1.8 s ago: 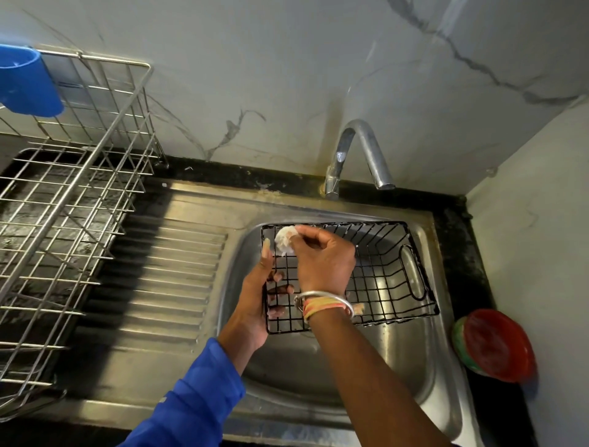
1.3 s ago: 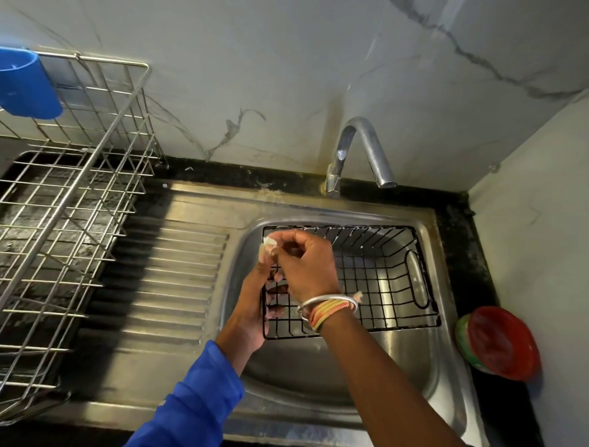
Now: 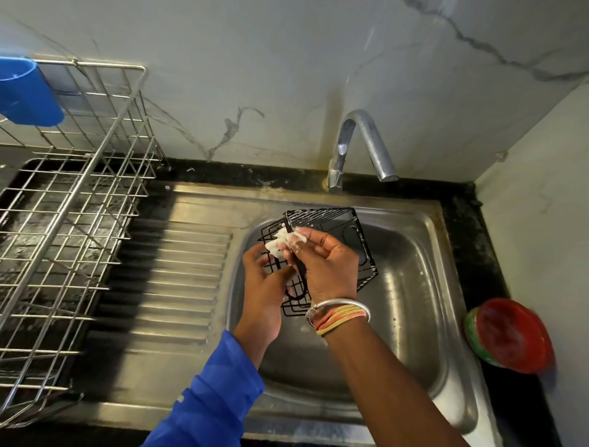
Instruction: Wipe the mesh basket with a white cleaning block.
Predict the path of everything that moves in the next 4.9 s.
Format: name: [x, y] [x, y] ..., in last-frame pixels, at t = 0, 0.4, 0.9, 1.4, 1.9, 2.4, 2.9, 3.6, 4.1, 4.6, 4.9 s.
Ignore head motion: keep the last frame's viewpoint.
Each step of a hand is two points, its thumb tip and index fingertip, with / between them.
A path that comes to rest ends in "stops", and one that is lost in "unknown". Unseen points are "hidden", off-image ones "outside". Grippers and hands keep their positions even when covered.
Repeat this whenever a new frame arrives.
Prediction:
black wire mesh basket: [320, 260] [324, 268] [343, 267] [350, 259] [334, 252] [326, 244] [319, 241] [319, 243] [315, 254] [326, 250] [326, 248]
white cleaning block: [283, 242] [284, 244] [291, 232] [288, 222] [288, 239] [286, 263] [282, 310] [304, 297] [323, 292] [302, 303] [312, 295]
left hand: [291, 266]/[279, 246] [281, 258]/[285, 254] [292, 266]/[293, 255] [291, 253]/[296, 245] [287, 247]/[288, 243] [274, 247]/[274, 239] [270, 233]/[264, 223] [266, 232]/[264, 223] [260, 234]/[261, 227] [271, 231]/[271, 224] [272, 229]/[275, 223]
right hand: [290, 241]/[294, 232] [293, 244]/[297, 233] [288, 235]/[287, 223] [282, 234]/[278, 214] [282, 243]/[279, 226] [278, 272]/[272, 270] [289, 308]/[279, 307] [327, 287]/[317, 282] [336, 290]/[327, 286] [317, 292]/[311, 291] [328, 275]/[316, 268]

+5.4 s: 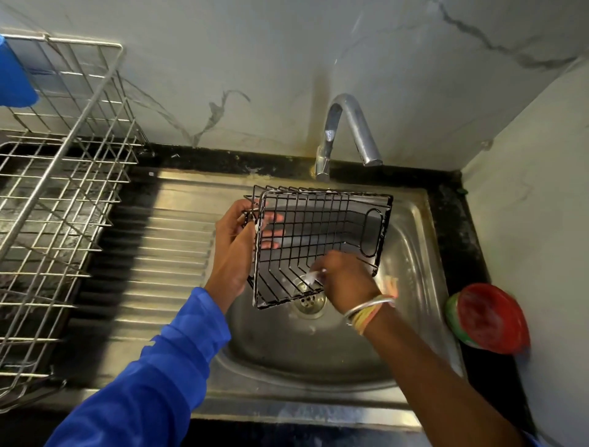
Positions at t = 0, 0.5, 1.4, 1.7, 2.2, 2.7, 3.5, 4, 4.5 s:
black wire mesh basket: [318, 241] [312, 241] [329, 240] [316, 237] [318, 244] [323, 244] [322, 252] [329, 253] [315, 247]
white cleaning block: [313, 277] [302, 277] [293, 273] [289, 272] [278, 285] [280, 286] [282, 287] [292, 274] [302, 290]
left hand: [266, 217]/[266, 212] [256, 219]/[258, 212] [267, 224]/[268, 211] [256, 220]/[258, 206] [260, 223]/[261, 213] [263, 235]/[265, 221] [263, 231]/[267, 217] [270, 227]/[273, 217] [257, 224]/[259, 214]
right hand: [316, 276]/[306, 269] [319, 280]/[302, 267] [274, 289]/[259, 286] [289, 272]/[291, 280] [279, 289]/[267, 284] [269, 284]/[264, 285] [275, 288]/[278, 282] [308, 264]/[299, 258] [314, 285]/[301, 274]

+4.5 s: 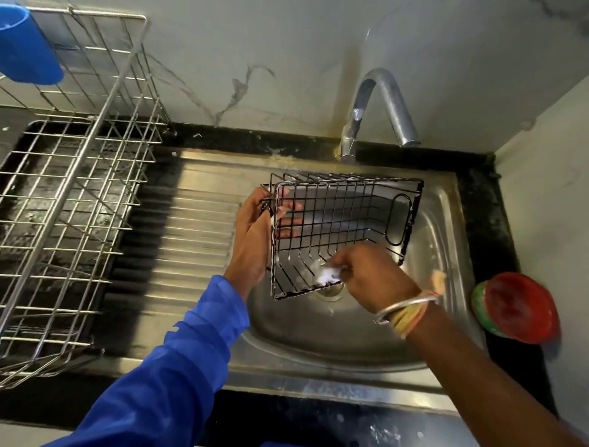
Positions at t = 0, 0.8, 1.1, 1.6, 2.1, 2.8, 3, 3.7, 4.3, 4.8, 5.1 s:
white cleaning block: [328, 274] [338, 270] [333, 262] [355, 267] [344, 263] [362, 254] [361, 258] [329, 259] [333, 259] [320, 266] [320, 266]
left hand: [284, 206]/[285, 197] [283, 208]/[285, 197] [286, 206]/[287, 199] [283, 209]/[287, 199] [293, 210]/[297, 200] [282, 210]/[287, 199] [286, 214]/[291, 202] stops
right hand: [340, 269]/[327, 257] [342, 272]/[337, 264] [343, 262]/[335, 261] [353, 260]/[348, 260] [337, 266]/[336, 262] [371, 251]/[361, 246] [368, 254]/[362, 250] [333, 258]/[328, 250] [334, 252]/[337, 245] [334, 263]/[321, 255] [336, 266]/[324, 256]

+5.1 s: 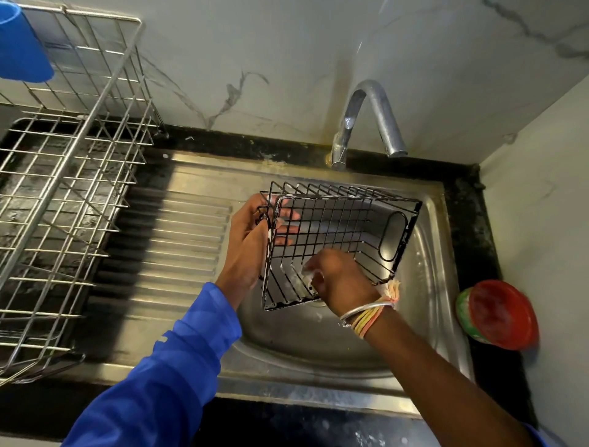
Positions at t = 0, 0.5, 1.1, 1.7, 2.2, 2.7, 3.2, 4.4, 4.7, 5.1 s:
black wire mesh basket: [337, 241] [327, 238] [333, 240] [321, 237] [325, 241] [317, 239] [319, 239] [339, 238] [324, 236] [316, 237]
white cleaning block: [309, 272] [350, 260] [339, 259] [352, 270] [350, 268] [361, 275] [356, 271] [312, 280] [299, 283] [314, 272]
left hand: [278, 215]/[283, 206] [271, 212]/[278, 203] [273, 215]/[281, 208] [263, 215]/[270, 207] [266, 217]/[273, 210] [258, 218]/[265, 208] [260, 218]/[268, 206] [279, 219]/[284, 208] [262, 220]/[273, 205] [255, 214]/[268, 201]
right hand: [325, 272]/[313, 262] [354, 260]/[354, 263] [344, 255]/[343, 252] [347, 268]/[351, 269] [353, 266]/[350, 268] [364, 269]/[364, 265] [360, 268]/[354, 267] [291, 281]/[282, 270] [302, 265]/[297, 274] [318, 269]/[319, 282]

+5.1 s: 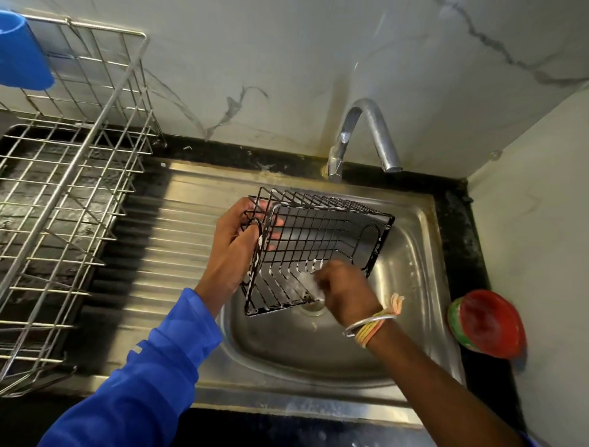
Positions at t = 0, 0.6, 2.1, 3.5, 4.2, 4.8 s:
black wire mesh basket: [315, 248] [316, 249] [309, 235] [302, 229] [308, 229] [307, 230]
white cleaning block: [311, 282] [329, 267] hidden hidden [322, 293] [309, 279]
left hand: [255, 224]/[268, 212] [263, 216]/[275, 208] [270, 188]/[277, 183] [274, 257]/[248, 234] [279, 250]/[257, 221] [276, 250]/[246, 220]
right hand: [315, 279]/[317, 292] [346, 266]/[336, 264] [349, 312]/[337, 298] [317, 316]/[305, 301] [333, 304]/[319, 287] [321, 291]/[310, 279]

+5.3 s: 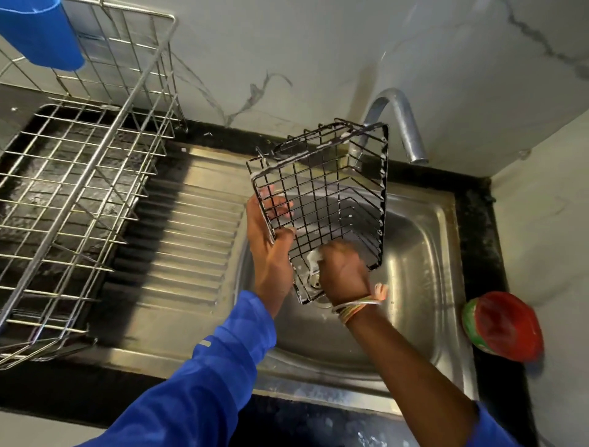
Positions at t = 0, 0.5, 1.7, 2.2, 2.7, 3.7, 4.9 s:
black wire mesh basket: [322, 205] [322, 214] [324, 214] [317, 210] [334, 216] [335, 215] [346, 232]
white cleaning block: [315, 259] [295, 272] [301, 265] [300, 283] [325, 251] [321, 256] hidden
left hand: [291, 229]/[265, 198] [288, 234]/[262, 206] [293, 231]/[271, 210] [287, 225]/[270, 200] [302, 215]/[293, 197] [304, 217]/[297, 194] [297, 289]/[264, 233]
right hand: [320, 272]/[311, 264] [300, 273]/[290, 265] [313, 265]/[303, 257] [308, 277]/[299, 272] [326, 261]/[323, 252] [328, 272]/[320, 262] [302, 297]/[296, 284]

